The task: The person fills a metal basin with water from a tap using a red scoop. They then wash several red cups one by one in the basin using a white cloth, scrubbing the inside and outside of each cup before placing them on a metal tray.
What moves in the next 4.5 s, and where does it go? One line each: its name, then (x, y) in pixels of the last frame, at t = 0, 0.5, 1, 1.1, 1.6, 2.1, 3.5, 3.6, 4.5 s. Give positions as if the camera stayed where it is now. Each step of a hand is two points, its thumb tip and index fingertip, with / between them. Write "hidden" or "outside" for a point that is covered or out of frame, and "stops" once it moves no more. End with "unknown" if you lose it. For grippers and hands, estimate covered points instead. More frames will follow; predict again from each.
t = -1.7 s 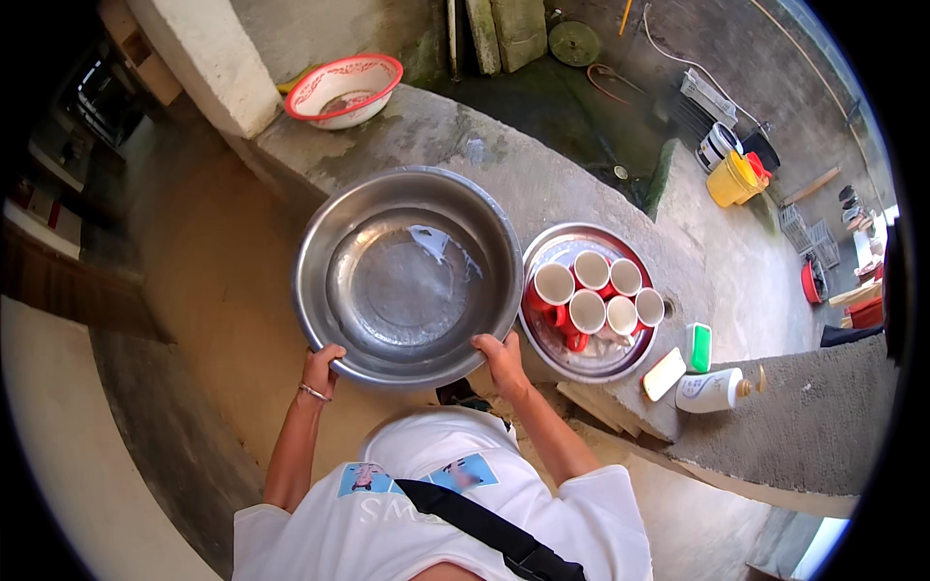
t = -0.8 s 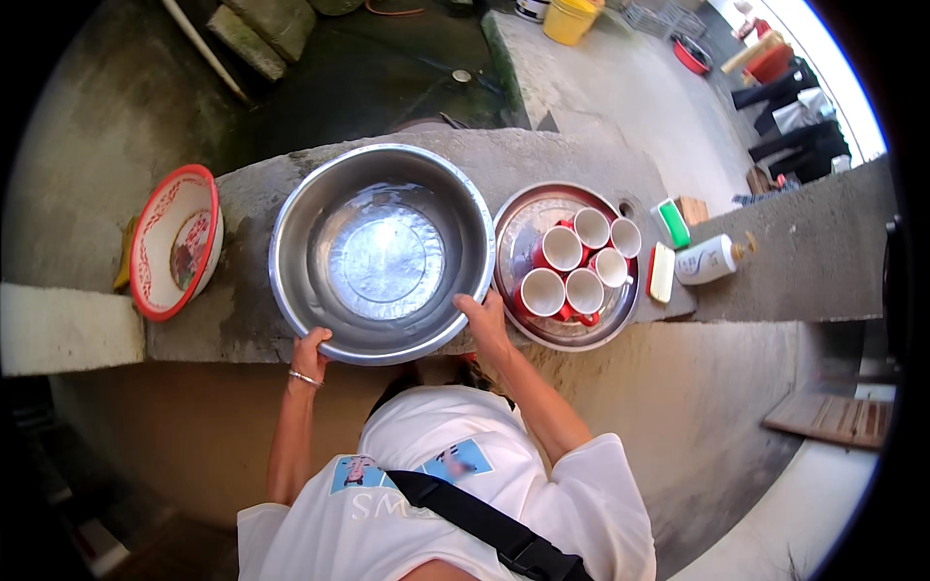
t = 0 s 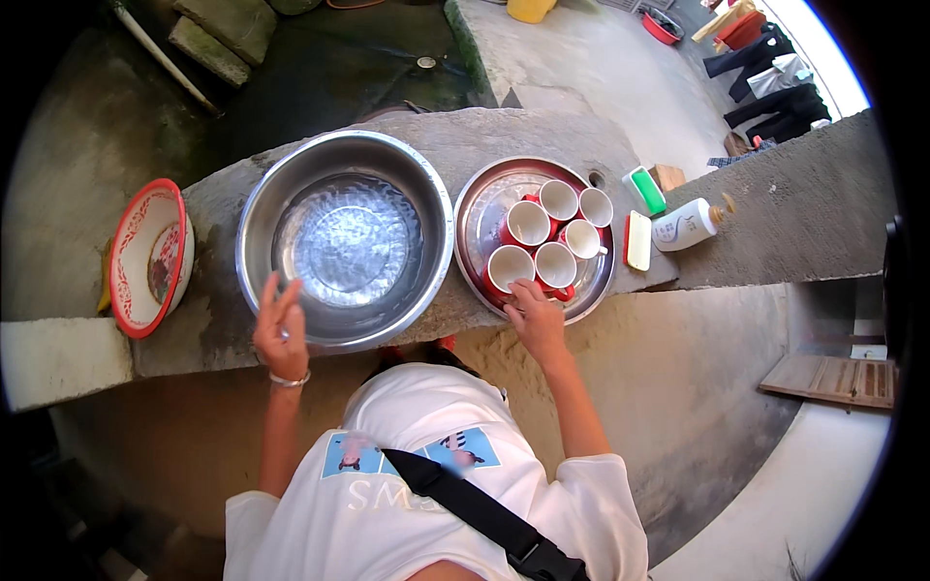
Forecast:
red mug with white interior: (509, 272) (507, 253) (357, 251) (343, 279) (376, 274) (331, 249) (312, 234) (321, 237) hidden
left hand: (290, 309)/(276, 281) (350, 277)/(352, 252) (308, 289)/(302, 267) (300, 300)/(292, 278) (303, 300)/(298, 278) (308, 226)/(331, 216) (299, 221)/(311, 225) (310, 219)/(318, 230) (337, 212)/(349, 197)
right hand: (514, 304)/(519, 288) (505, 287)/(504, 279) (368, 278)/(377, 267) (349, 281)/(354, 272) (354, 263)/(364, 255) (323, 231)/(332, 237) (358, 228)/(370, 218) (377, 220)/(392, 217) (336, 253)/(334, 241)

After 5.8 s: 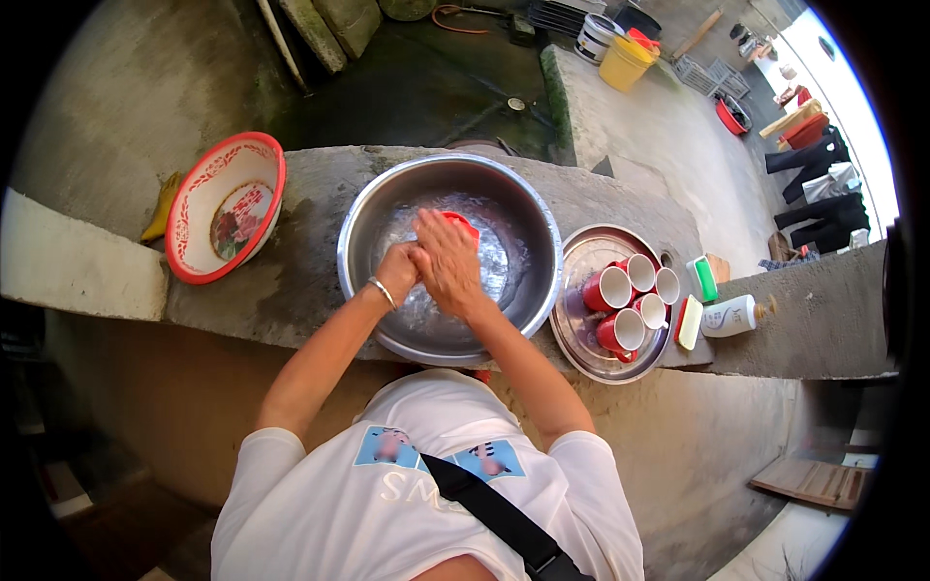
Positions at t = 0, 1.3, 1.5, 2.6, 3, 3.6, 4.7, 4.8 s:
red mug with white interior: (458, 232) (474, 223) (481, 221) (393, 250) (400, 248) (419, 273) (442, 264) (433, 267)
white dishcloth: hidden hidden hidden (455, 260) (459, 247) (410, 241) (462, 221) (440, 239)
left hand: (430, 245)/(440, 253) (457, 220)/(467, 221) (465, 219)/(473, 219) (380, 258)/(388, 256) (386, 259)/(395, 257) (418, 256)/(424, 257) (444, 258)/(450, 255) (435, 255)/(443, 250)

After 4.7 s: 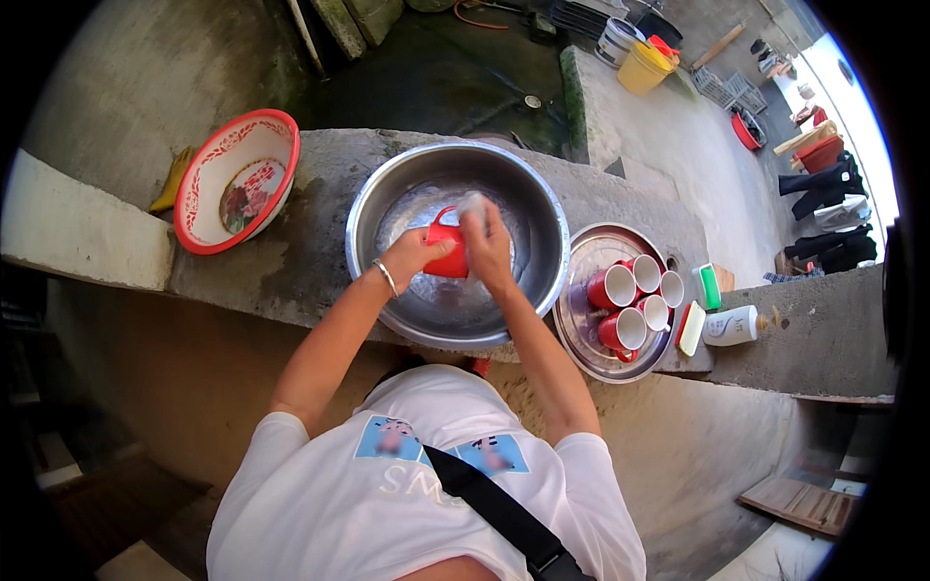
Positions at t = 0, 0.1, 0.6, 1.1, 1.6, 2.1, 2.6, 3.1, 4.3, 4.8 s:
red mug with white interior: (448, 250) (439, 252) (436, 248) (441, 269) (453, 264) (451, 262) (458, 276) (432, 253) (466, 261) (444, 257)
white dishcloth: (471, 208) (447, 224) (481, 206) (426, 240) (441, 229) (437, 230) (436, 236) (455, 222) (450, 234) (469, 205)
left hand: (450, 243)/(456, 242) (442, 240)/(450, 236) (432, 266)/(434, 254) (434, 266)/(439, 255) (450, 271)/(456, 262) (452, 269)/(454, 263) (463, 281)/(466, 273) (430, 265)/(426, 261) (458, 277)/(459, 271) (443, 267)/(443, 262)
right hand: (464, 219)/(465, 204) (455, 228)/(452, 212) (464, 233)/(458, 211) (443, 239)/(433, 227) (460, 220)/(447, 227) (452, 222)/(446, 227) (449, 231)/(448, 237) (457, 233)/(463, 222) (462, 216)/(463, 234) (462, 205)/(470, 194)

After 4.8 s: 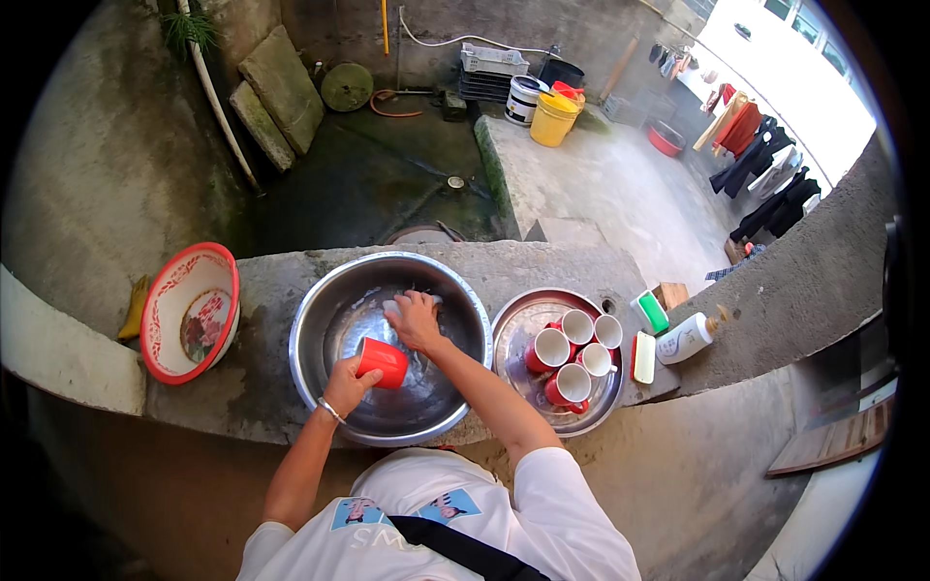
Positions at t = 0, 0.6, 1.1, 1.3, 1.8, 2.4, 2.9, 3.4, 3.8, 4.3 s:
red mug with white interior: (381, 363) (380, 364) (379, 364) (394, 347) (373, 355) (378, 364) (374, 361) (395, 361) (382, 373) (372, 328)
white dishcloth: (398, 309) (388, 319) (378, 328) (423, 347) (407, 327) (384, 346) (395, 327) (399, 324) (396, 343) (391, 371)
left hand: (381, 373)/(381, 368) (385, 363)/(386, 361) (389, 368)/(392, 367) (397, 372)/(395, 359) (373, 360)/(376, 353) (380, 375)/(382, 362) (372, 374)/(375, 365) (390, 368)/(392, 366) (377, 371)/(379, 359) (344, 341)/(343, 305)
right hand: (391, 310)/(397, 298) (362, 341)/(376, 334) (372, 329)/(378, 325) (391, 309)/(390, 316) (404, 319)/(412, 296) (381, 345)/(388, 350) (390, 326)/(398, 320) (388, 319)/(392, 316) (394, 378)/(389, 356) (372, 354)/(388, 333)

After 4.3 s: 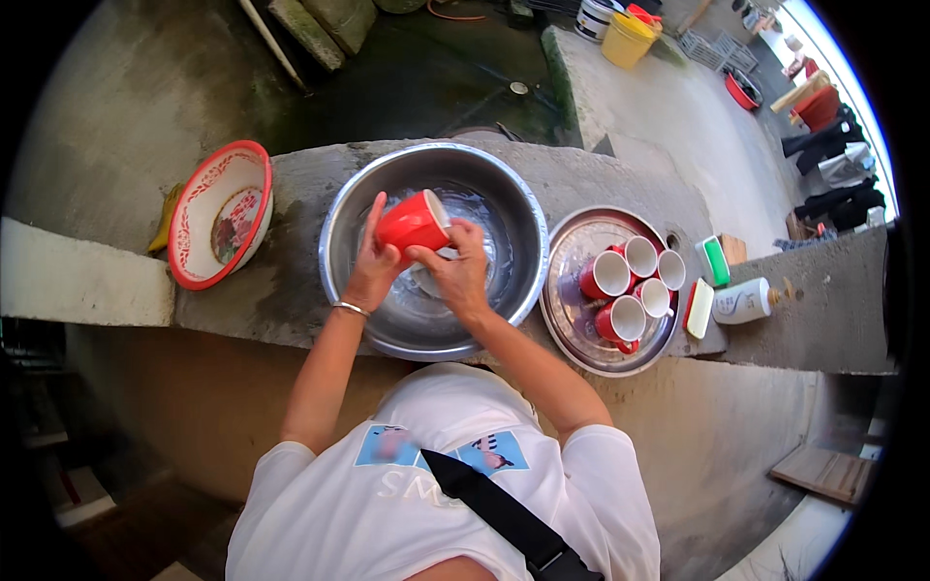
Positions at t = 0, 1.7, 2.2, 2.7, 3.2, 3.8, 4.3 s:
red mug with white interior: (414, 225) (391, 238) (390, 256) (403, 236) (408, 227) (397, 236) (403, 231)
white dishcloth: (432, 276) (434, 236) (433, 243) (428, 241) (448, 234) (457, 229) (432, 230)
left hand: (380, 237)/(384, 198) (380, 220)/(393, 217) (385, 225)/(405, 234) (386, 217)/(397, 209) (395, 201)/(409, 196) (394, 212)/(388, 222) (394, 207)/(403, 215)
right hand: (412, 254)/(433, 232) (398, 281)/(393, 254) (419, 282)/(404, 276) (414, 270)/(400, 238) (416, 260)/(404, 238) (455, 261)/(444, 250) (413, 239)/(410, 232)

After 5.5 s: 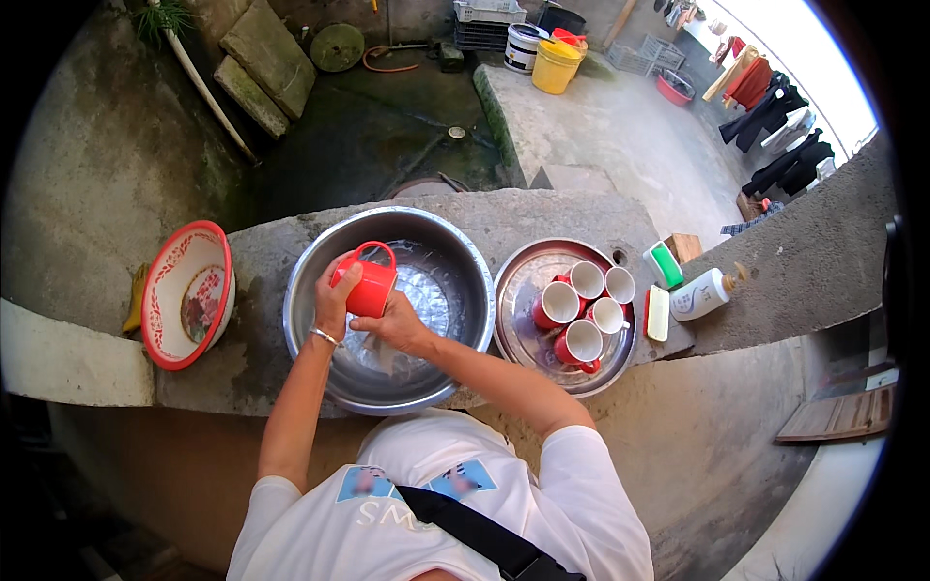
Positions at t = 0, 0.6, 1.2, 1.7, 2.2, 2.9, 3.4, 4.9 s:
red mug with white interior: (365, 286) (367, 291) (369, 292) (366, 293) (363, 309) (382, 289) (384, 303) (373, 281)
white dishcloth: (375, 343) (377, 344) (385, 349) (386, 350) (401, 298) (399, 335) (401, 332) (427, 343)
left hand: (355, 269)/(358, 255) (359, 285)/(358, 261) (347, 267)/(362, 262) (350, 270)/(360, 265) (355, 283)/(353, 289) (365, 285)/(369, 264) (367, 267)/(378, 270) (359, 265)/(349, 267)
right hand: (354, 330)/(350, 305) (359, 340)/(353, 298) (368, 324)/(356, 303) (373, 337)/(358, 313) (406, 302)/(401, 290) (377, 314)/(371, 293) (392, 348)/(372, 313) (378, 276)/(376, 279)

